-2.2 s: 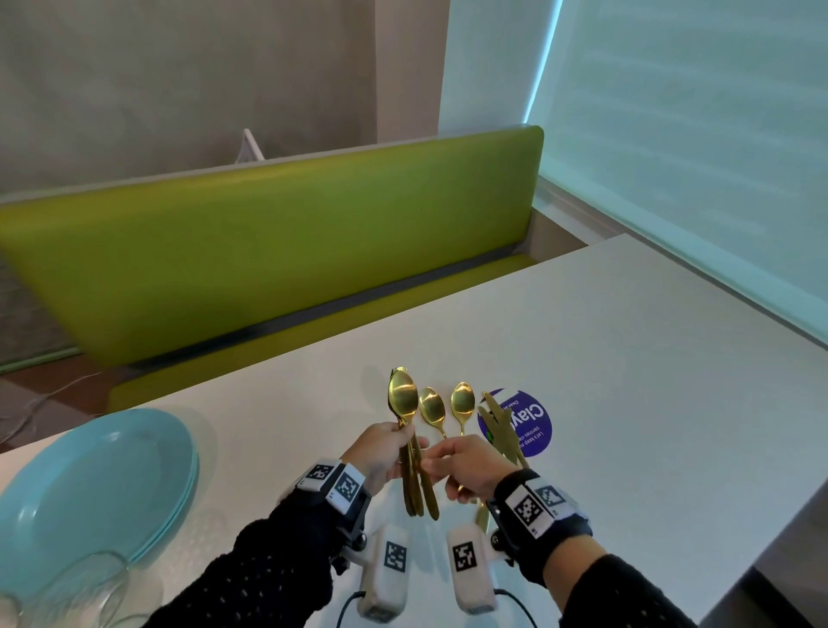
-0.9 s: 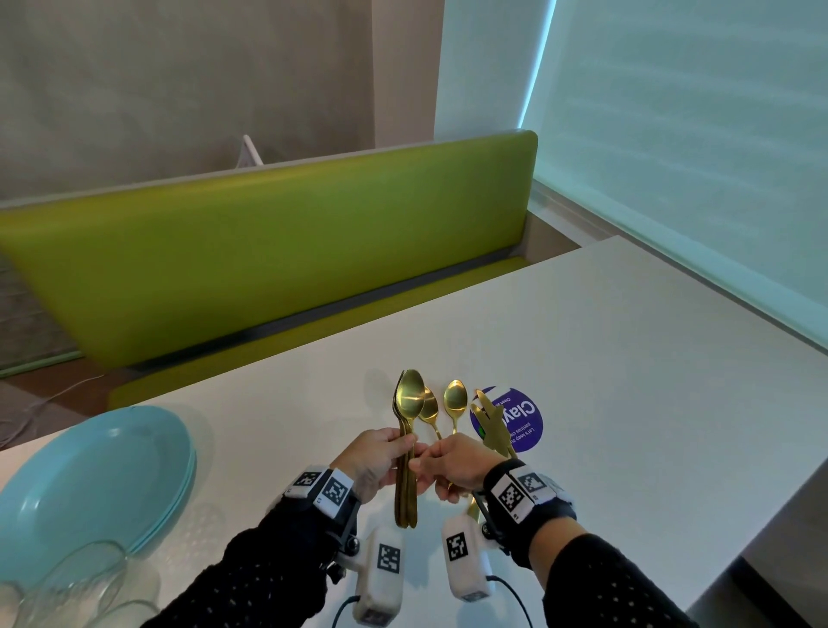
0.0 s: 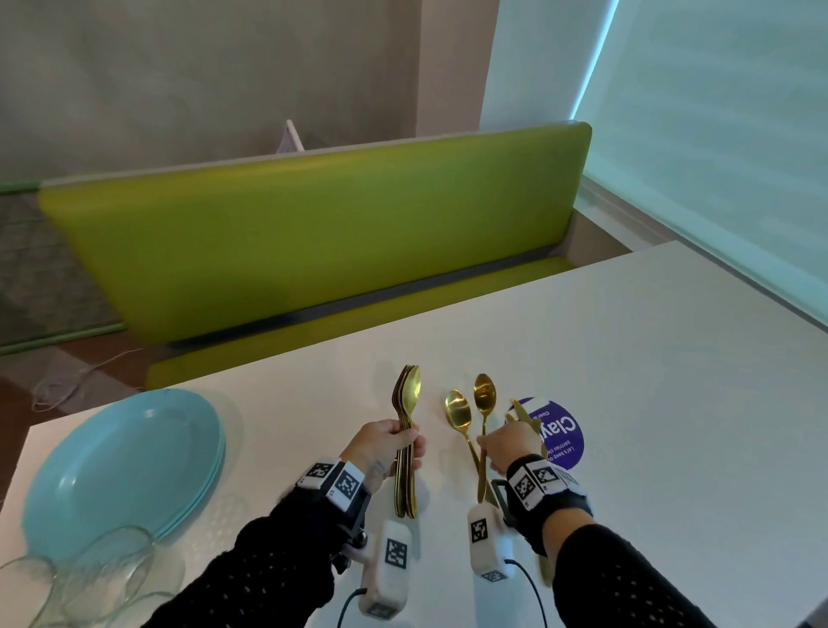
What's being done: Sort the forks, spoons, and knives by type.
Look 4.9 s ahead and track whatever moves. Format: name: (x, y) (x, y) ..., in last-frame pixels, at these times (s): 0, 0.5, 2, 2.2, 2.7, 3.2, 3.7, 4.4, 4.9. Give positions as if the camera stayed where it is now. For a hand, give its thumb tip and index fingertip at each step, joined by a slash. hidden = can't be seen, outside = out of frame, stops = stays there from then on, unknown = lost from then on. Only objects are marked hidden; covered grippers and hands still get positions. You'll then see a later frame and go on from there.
bunch of gold forks and spoons: (405, 440) (422, 438) (411, 438) (417, 449) (380, 539) outside outside outside outside
gold spoon: (484, 427) (430, 429) hidden hidden hidden hidden hidden hidden hidden
gold spoon: (468, 440) (468, 440) (433, 430) (426, 447) hidden hidden hidden hidden hidden
left hand: (416, 430)/(420, 435) (433, 426)/(440, 433) (421, 426)/(426, 431) (425, 435)/(431, 439) (399, 523)/(405, 528) outside outside outside outside
right hand: (478, 436)/(491, 453) (432, 438)/(435, 448) (433, 433)/(430, 441) (427, 446)/(428, 455) (390, 535)/(387, 556) outside outside outside outside

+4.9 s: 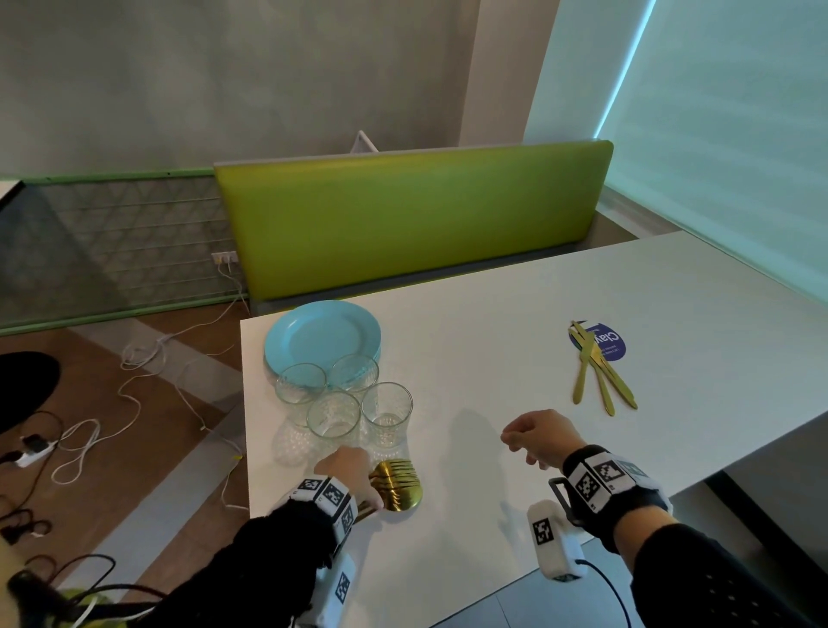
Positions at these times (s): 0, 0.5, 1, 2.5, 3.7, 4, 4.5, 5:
gold knife: (608, 369) (608, 369) (599, 352) (552, 332) (558, 322) (565, 326) (569, 328) (550, 322)
gold knife: (581, 372) (581, 372) (581, 372) (592, 333) (584, 316) (575, 323) (574, 324) hidden
gold knife: hidden hidden hidden hidden hidden (601, 316) (601, 316) (601, 346)
left hand: (384, 501)/(362, 475) (514, 398)/(493, 400) (574, 336)/(567, 341) (557, 329)/(567, 336) (566, 317)/(574, 321) (577, 319)/(582, 325) (578, 320)/(588, 324) (552, 316)/(563, 324)
right hand: (505, 435)/(505, 439) (557, 397)/(555, 401) (600, 371)/(598, 380) (589, 347)/(586, 351) (587, 323)/(582, 323) (579, 328)/(573, 331) (577, 328)/(572, 332) (611, 365)/(616, 366)

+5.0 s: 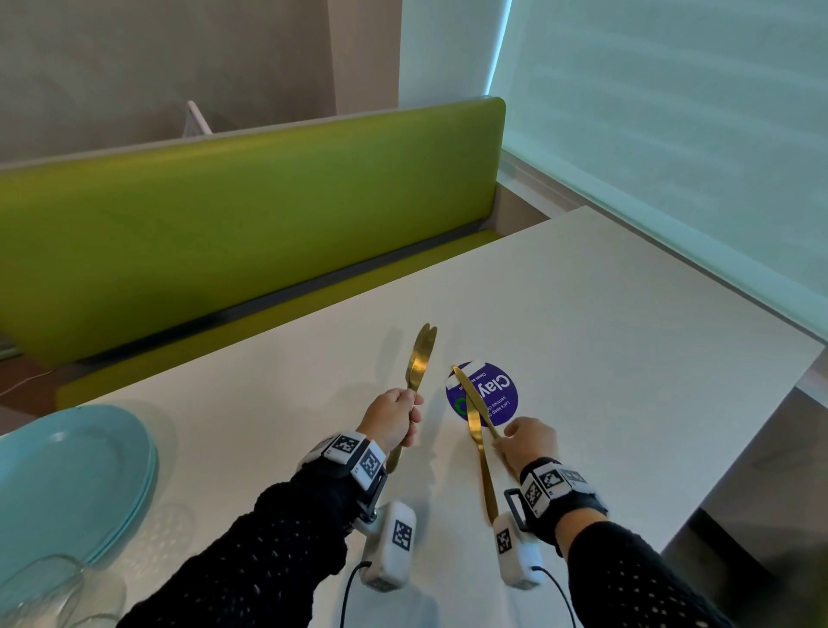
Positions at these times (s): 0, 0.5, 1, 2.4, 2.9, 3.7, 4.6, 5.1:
gold knife: (410, 392) (405, 389) (406, 384) (405, 392) (415, 410) (297, 603) outside outside
gold knife: (483, 412) (490, 396) (419, 391) hidden hidden hidden hidden hidden
gold knife: (481, 456) (481, 456) hidden (464, 410) (411, 433) hidden hidden hidden
left hand: (407, 390)/(422, 403) (408, 385)/(420, 395) (412, 376)/(426, 386) (412, 398)/(417, 391) (415, 441)/(431, 443) outside outside outside
right hand: (497, 437)/(505, 432) (503, 416)/(497, 429) (428, 406)/(424, 410) (462, 410)/(465, 422) (420, 405)/(420, 418) outside outside outside

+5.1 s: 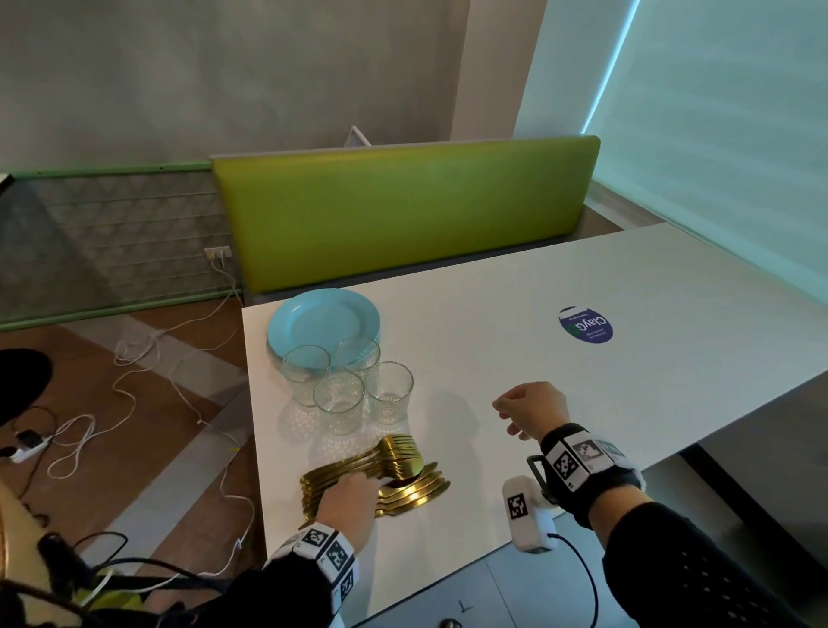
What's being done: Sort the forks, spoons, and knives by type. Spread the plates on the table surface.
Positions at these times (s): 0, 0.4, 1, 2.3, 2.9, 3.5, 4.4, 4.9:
gold knife: (386, 500) (406, 500) stops
light blue plate: (323, 326) (323, 326) (323, 326) (395, 277) (567, 335) (684, 347) (691, 373) (691, 368)
light blue plate: hidden hidden hidden hidden (533, 373) (546, 325) (543, 313) (545, 314)
left hand: (367, 490)/(375, 482) (405, 372)/(399, 369) (307, 297)/(290, 286) (343, 270)/(347, 253) (522, 297)/(497, 319) (540, 272)/(523, 284) (546, 265)/(529, 276) (546, 266)/(531, 277)
right hand: (500, 404)/(498, 412) (483, 370)/(480, 376) (389, 311)/(394, 309) (434, 282)/(449, 267) (622, 357)/(630, 364) (744, 369)/(729, 375) (700, 396)/(703, 414) (701, 405)/(707, 414)

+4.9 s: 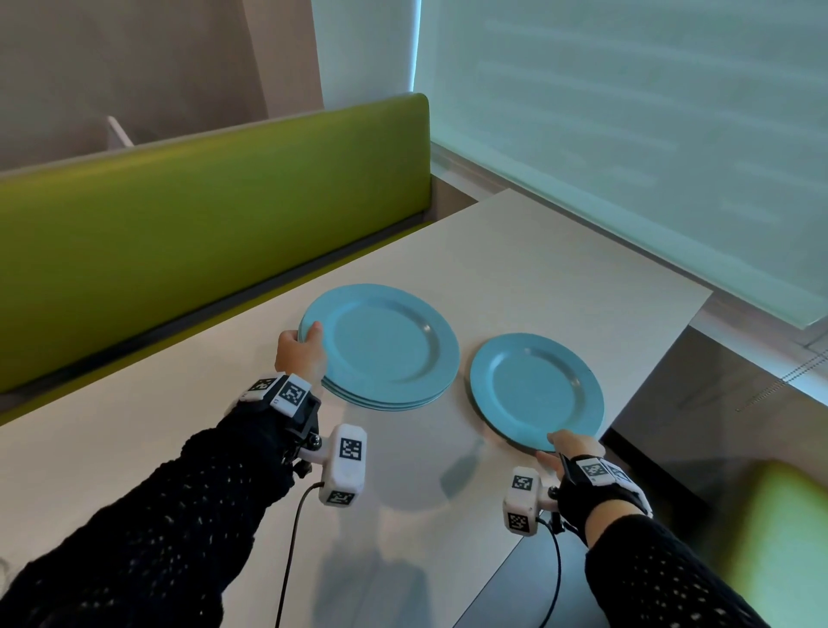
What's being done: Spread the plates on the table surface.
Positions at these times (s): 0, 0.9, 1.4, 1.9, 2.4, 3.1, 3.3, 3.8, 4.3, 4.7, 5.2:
light blue plate: (379, 343) (373, 420) (404, 462) (416, 526) (401, 519) (389, 508) stops
light blue plate: hidden hidden (257, 445) (219, 431) (248, 446) (335, 395) (350, 366) (415, 307) (430, 310) (416, 292) (407, 279)
left hand: (315, 323)/(307, 337) (305, 398)/(293, 406) (165, 440)/(176, 448) (79, 447)/(97, 452) (116, 454)/(134, 460) (201, 370)/(234, 378) (233, 342)/(254, 346) (189, 302)/(201, 311) (189, 303)/(204, 312) (199, 299)/(212, 306) (209, 300)/(221, 305)
right hand: (548, 446)/(557, 448) (444, 453)/(439, 458) (452, 521)/(444, 519) (460, 593)/(454, 594) (416, 621)/(424, 620) (397, 424)/(394, 427) (407, 385)/(409, 385) (457, 325)/(450, 327) (452, 331)/(455, 337) (411, 314)/(420, 317) (397, 306)/(406, 307)

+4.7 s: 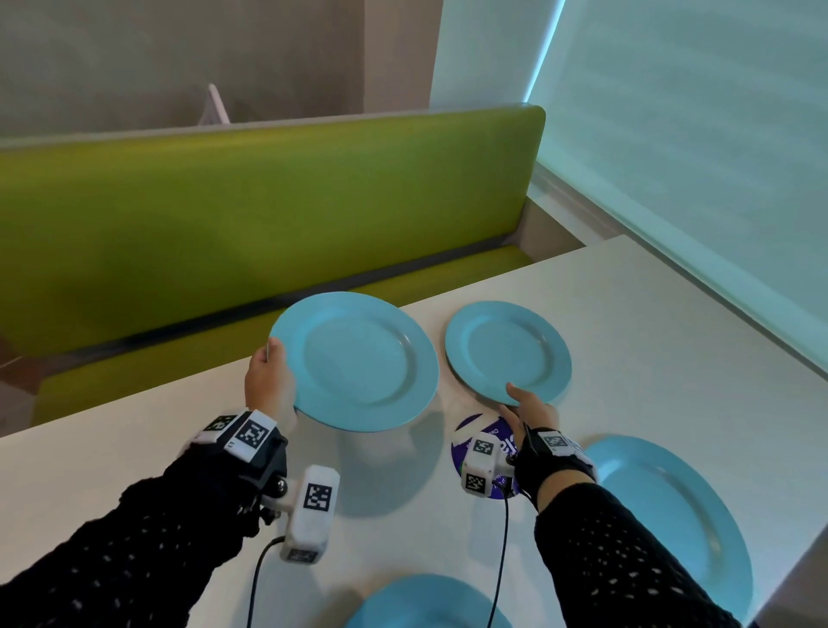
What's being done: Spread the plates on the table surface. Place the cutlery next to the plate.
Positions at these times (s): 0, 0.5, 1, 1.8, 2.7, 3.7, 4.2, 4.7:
light blue plate: (507, 352) (500, 337) stops
light blue plate: (353, 360) (364, 366) (341, 403) (327, 413) (311, 419) stops
left hand: (269, 336)/(280, 339) (280, 339)/(291, 341) (261, 385)/(271, 392) (246, 417)/(258, 439) (233, 500)/(248, 500) outside outside outside
right hand: (503, 388)/(511, 390) (490, 376)/(497, 376) (422, 431)/(402, 419) (387, 425)/(385, 434) (431, 502)/(426, 517) outside outside outside

